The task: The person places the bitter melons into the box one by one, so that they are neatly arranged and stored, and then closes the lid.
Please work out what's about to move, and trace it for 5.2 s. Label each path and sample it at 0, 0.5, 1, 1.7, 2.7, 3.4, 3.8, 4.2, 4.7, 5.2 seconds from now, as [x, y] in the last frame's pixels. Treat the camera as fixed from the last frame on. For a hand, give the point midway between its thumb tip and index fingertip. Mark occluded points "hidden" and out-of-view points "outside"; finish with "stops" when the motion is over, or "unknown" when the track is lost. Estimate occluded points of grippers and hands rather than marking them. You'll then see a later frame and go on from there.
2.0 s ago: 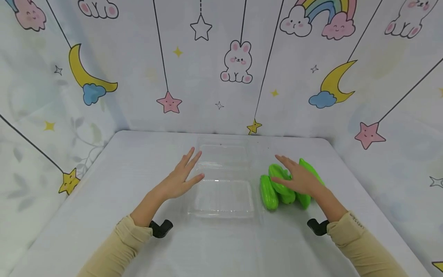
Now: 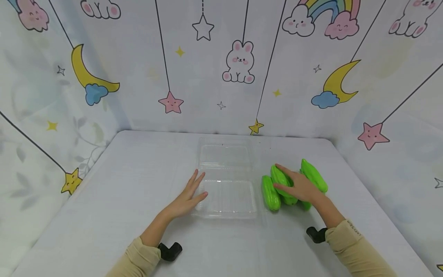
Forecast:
green bitter melon: [281, 180] [281, 180] [280, 177] [274, 173] [258, 173] [244, 178] [237, 181] [231, 183] [225, 186] [219, 189]

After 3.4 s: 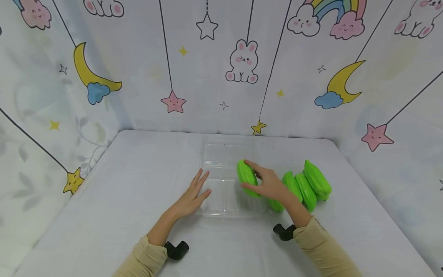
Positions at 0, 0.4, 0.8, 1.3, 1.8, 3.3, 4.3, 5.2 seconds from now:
green bitter melon: [248, 178] [241, 182] [234, 184] [228, 187] [222, 190] [211, 193] stops
right hand: [244, 173] [236, 176] [230, 179] [224, 181] [217, 185] [207, 188] [216, 185] [230, 178]

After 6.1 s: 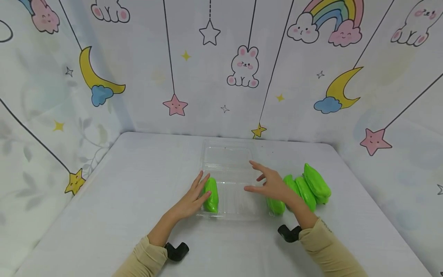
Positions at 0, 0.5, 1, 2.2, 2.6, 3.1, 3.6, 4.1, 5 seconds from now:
right hand: [248, 175] [262, 173] [272, 171] [300, 172] [309, 173] [312, 174] stops

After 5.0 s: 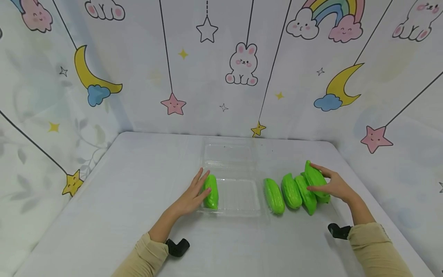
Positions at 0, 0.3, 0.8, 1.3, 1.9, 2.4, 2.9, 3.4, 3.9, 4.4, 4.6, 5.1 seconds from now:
green bitter melon with pointed tip: [316, 179] [315, 177] [310, 175] [304, 175] [294, 174] [285, 174] [276, 174] [270, 174] [261, 176] [253, 179] [250, 180] [242, 182]
right hand: [312, 177] [312, 175] [307, 172] [300, 171] [290, 170] [280, 171] [271, 172] [265, 172] [256, 174] unknown

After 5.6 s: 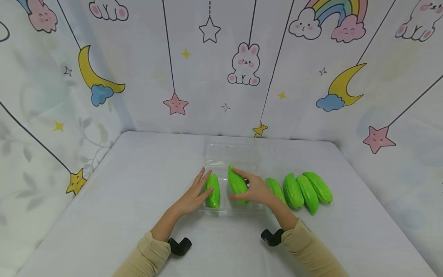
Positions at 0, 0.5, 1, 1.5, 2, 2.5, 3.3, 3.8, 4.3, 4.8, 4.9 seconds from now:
green bitter melon with pointed tip: [238, 185] [232, 187] [230, 189] [228, 191] stops
right hand: [232, 183] [226, 185] [224, 188] [222, 191] [222, 192] [223, 190] [236, 185] [247, 180] [261, 178] [274, 178] [278, 178]

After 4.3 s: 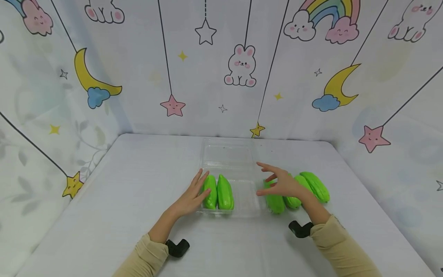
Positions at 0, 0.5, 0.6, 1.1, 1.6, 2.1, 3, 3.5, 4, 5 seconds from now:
right hand: [258, 178] [271, 178] [275, 178] [286, 176] [297, 175] [305, 174] [312, 183] [315, 185] stops

